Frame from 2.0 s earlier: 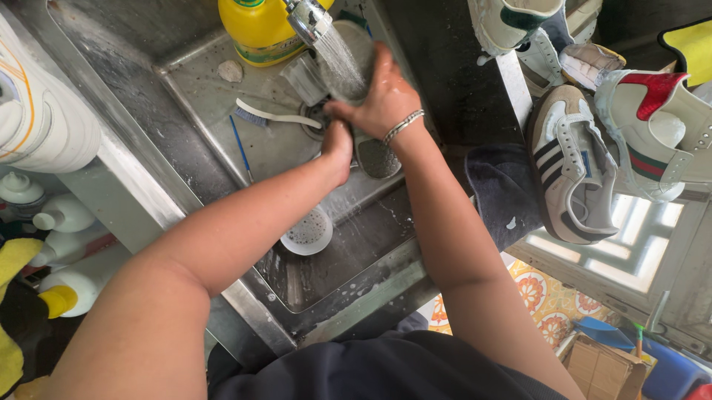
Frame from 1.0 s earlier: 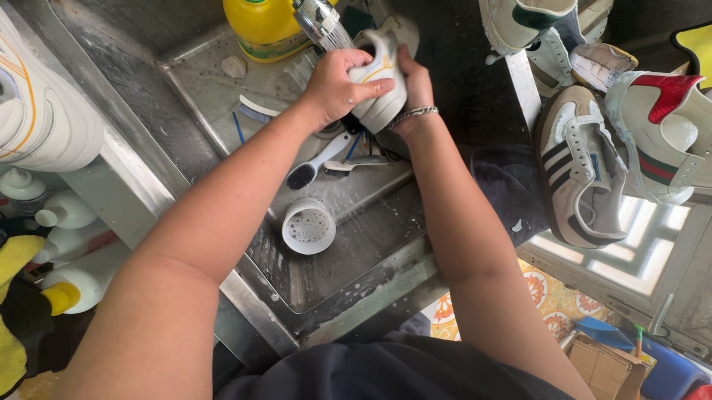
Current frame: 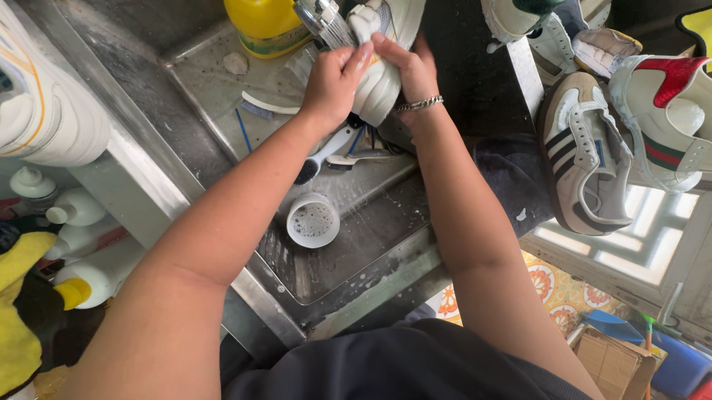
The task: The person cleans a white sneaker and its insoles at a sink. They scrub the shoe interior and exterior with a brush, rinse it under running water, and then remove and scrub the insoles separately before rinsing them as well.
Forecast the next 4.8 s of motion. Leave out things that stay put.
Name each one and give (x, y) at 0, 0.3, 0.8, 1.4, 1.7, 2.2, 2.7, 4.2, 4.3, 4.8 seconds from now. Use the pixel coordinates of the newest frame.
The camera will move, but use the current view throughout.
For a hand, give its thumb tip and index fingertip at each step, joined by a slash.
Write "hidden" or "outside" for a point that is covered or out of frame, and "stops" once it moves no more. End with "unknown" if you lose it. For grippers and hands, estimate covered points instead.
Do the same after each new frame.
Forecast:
white sneaker with orange stripes: (386, 53) (387, 45) (392, 42) (384, 84) (395, 83) (390, 69) (371, 87) (382, 65) (382, 63) (400, 49)
left hand: (371, 48)/(365, 77) (367, 66)/(368, 83) (374, 76)/(383, 78) (346, 62)/(353, 45) (353, 63)/(362, 59) (345, 58)/(356, 68) (358, 72)/(350, 48) (341, 63)/(332, 43) (342, 58)/(335, 40) (353, 68)/(363, 84)
right hand: (381, 41)/(390, 24) (372, 51)/outside (382, 79)/(429, 5) (386, 78)/(386, 57) (390, 89)/(427, 52) (400, 53)/(384, 53) (383, 64)/(362, 75) (390, 49)/(393, 44) (392, 47)/(396, 41) (397, 44)/(431, 35)

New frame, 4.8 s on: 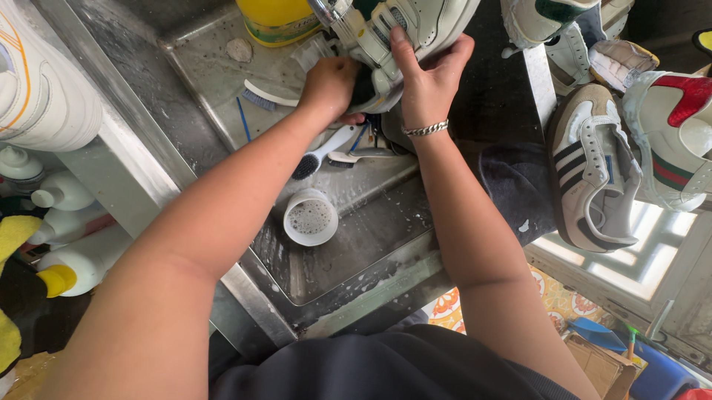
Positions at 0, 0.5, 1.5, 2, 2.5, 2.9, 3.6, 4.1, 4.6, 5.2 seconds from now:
white sneaker with orange stripes: (403, 42) (422, 39) (397, 41) (383, 70) (386, 68) (385, 66) (377, 77) (384, 48) (374, 39) (341, 246)
left hand: (353, 58)/(363, 76) (370, 78)/(389, 68) (364, 86)/(364, 67) (359, 63)/(363, 62) (348, 81)/(369, 65) (347, 74)/(372, 51) (352, 74)/(365, 74) (337, 61)/(359, 39) (340, 61)/(360, 43) (288, 164)/(298, 145)
right hand: (400, 37)/(436, 30) (416, 43)/(464, 33) (386, 48)/(432, 31) (408, 42)/(392, 56) (413, 39)/(396, 50) (412, 37)/(395, 46) (409, 38)/(384, 42) (416, 23)/(423, 16) (369, 84)/(422, 43) (362, 372)/(402, 307)

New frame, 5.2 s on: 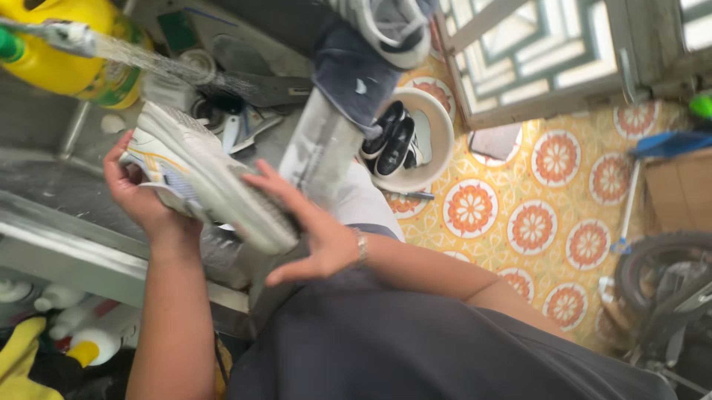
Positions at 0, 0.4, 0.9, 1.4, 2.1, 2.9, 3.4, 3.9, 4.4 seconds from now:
white sneaker with orange stripes: (208, 176) (448, 160) (408, 144) hidden hidden hidden hidden hidden hidden
gray insole with logo: (267, 89) (267, 89) (267, 89) (267, 89) (267, 89) (286, 92) (190, 110) (152, 212) (139, 225)
white curved scrub brush: (163, 136) (163, 136) (163, 136) (163, 136) (163, 136) (163, 136) (163, 136) (177, 145) (193, 156)
left hand: (143, 146)/(143, 129) (314, 152)/(293, 107) (344, 185)/(295, 129) (349, 189)/(307, 131) (354, 189)/(313, 122) (271, 94)/(257, 108) (167, 115)/(160, 126) (152, 224)/(124, 196) (140, 239)/(131, 222)
right hand: (274, 258)/(255, 180) (499, 222)/(482, 179) (415, 149)/(418, 144) (354, 102)/(357, 102) (356, 102)/(357, 100) (424, 180)/(424, 175) (393, 112)/(395, 109) (199, 150)/(180, 135) (207, 155)/(189, 152)

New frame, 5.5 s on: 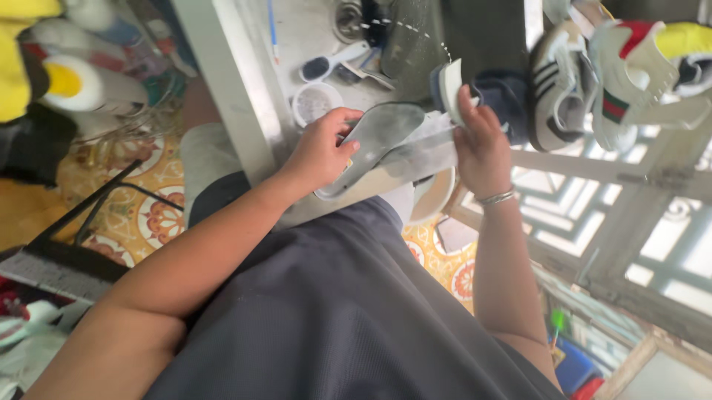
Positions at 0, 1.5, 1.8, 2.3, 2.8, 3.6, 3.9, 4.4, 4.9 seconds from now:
gray insole with logo: (373, 142) (405, 137) (407, 138) (414, 137) stops
white curved scrub brush: (452, 94) (432, 124) (438, 121) (409, 131) (411, 130) (435, 109) (436, 109) (424, 124) (433, 110)
left hand: (357, 145)/(358, 112) (390, 167)/(383, 118) (388, 166)/(384, 119) (390, 168)/(382, 121) (389, 169)/(384, 118) stops
right hand: (451, 134)/(455, 93) (433, 147)/(433, 133) (437, 146)/(434, 143) (430, 151)/(426, 142) (437, 150)/(436, 145) (440, 132)/(440, 129) (439, 131)/(443, 126) (433, 143)/(434, 122) (443, 136)/(444, 117)

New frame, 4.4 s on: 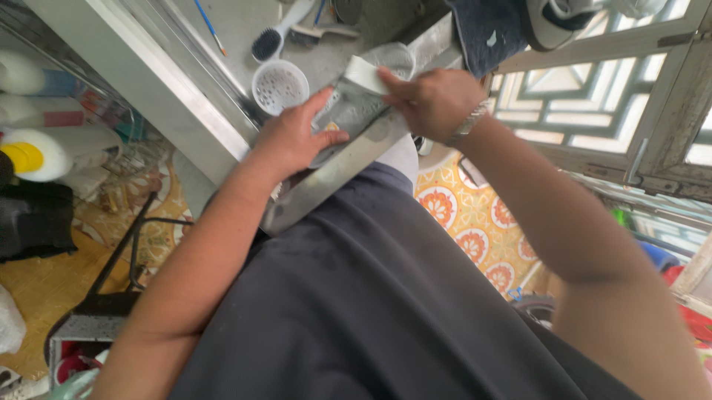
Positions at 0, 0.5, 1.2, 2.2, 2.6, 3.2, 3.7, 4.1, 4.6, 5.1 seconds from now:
white curved scrub brush: (370, 78) (375, 59) (374, 54) (354, 77) (342, 110) (360, 75) (367, 73) (394, 49) (389, 67) (356, 89)
left hand: (347, 140)/(327, 89) (346, 142)/(328, 87) (343, 141)/(325, 86) (342, 139)/(308, 77) (342, 141)/(302, 69) (344, 143)/(299, 70) (344, 143)/(298, 69) (344, 141)/(307, 72) (343, 137)/(316, 78) (342, 136)/(319, 87)
right hand: (387, 96)/(379, 72) (394, 84)/(389, 62) (392, 81)/(387, 59) (381, 104)/(367, 89) (372, 126)/(357, 102) (382, 104)/(366, 84) (386, 97)/(376, 90) (392, 85)/(392, 82) (393, 96)/(389, 88) (386, 101)/(382, 80)

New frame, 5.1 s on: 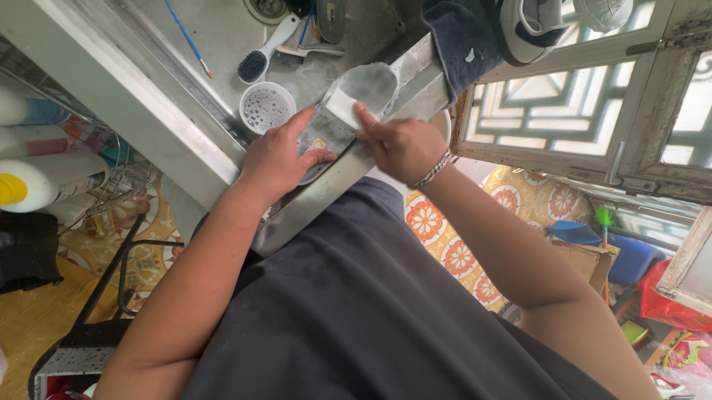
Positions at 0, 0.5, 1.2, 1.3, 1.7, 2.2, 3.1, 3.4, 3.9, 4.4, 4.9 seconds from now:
gray insole with logo: (346, 116) (345, 114) outside outside outside (331, 52) (307, 128) (307, 110) (296, 70) (291, 46) (299, 58)
white curved scrub brush: (347, 110) (414, 41) (411, 56) (411, 55) (413, 54) (414, 59) (320, 128) (314, 138) (301, 113) (281, 92) (368, 46)
left hand: (336, 156)/(312, 110) (328, 130)/(324, 117) outside outside outside (311, 79)/(322, 54) (294, 191)/(287, 108) (268, 135)/(277, 97) (264, 98)/(271, 67) (262, 88)/(280, 66) (272, 75)/(288, 62)
right hand: (377, 121)/(372, 101) (413, 75)/(418, 46) (407, 80)/(427, 46) (407, 80)/(427, 44) (410, 80)/(429, 44) (410, 84)/(424, 52) (338, 162)/(323, 143) (334, 169)/(316, 144) (319, 140)/(308, 119) (307, 124)/(297, 88) (368, 80)/(372, 42)

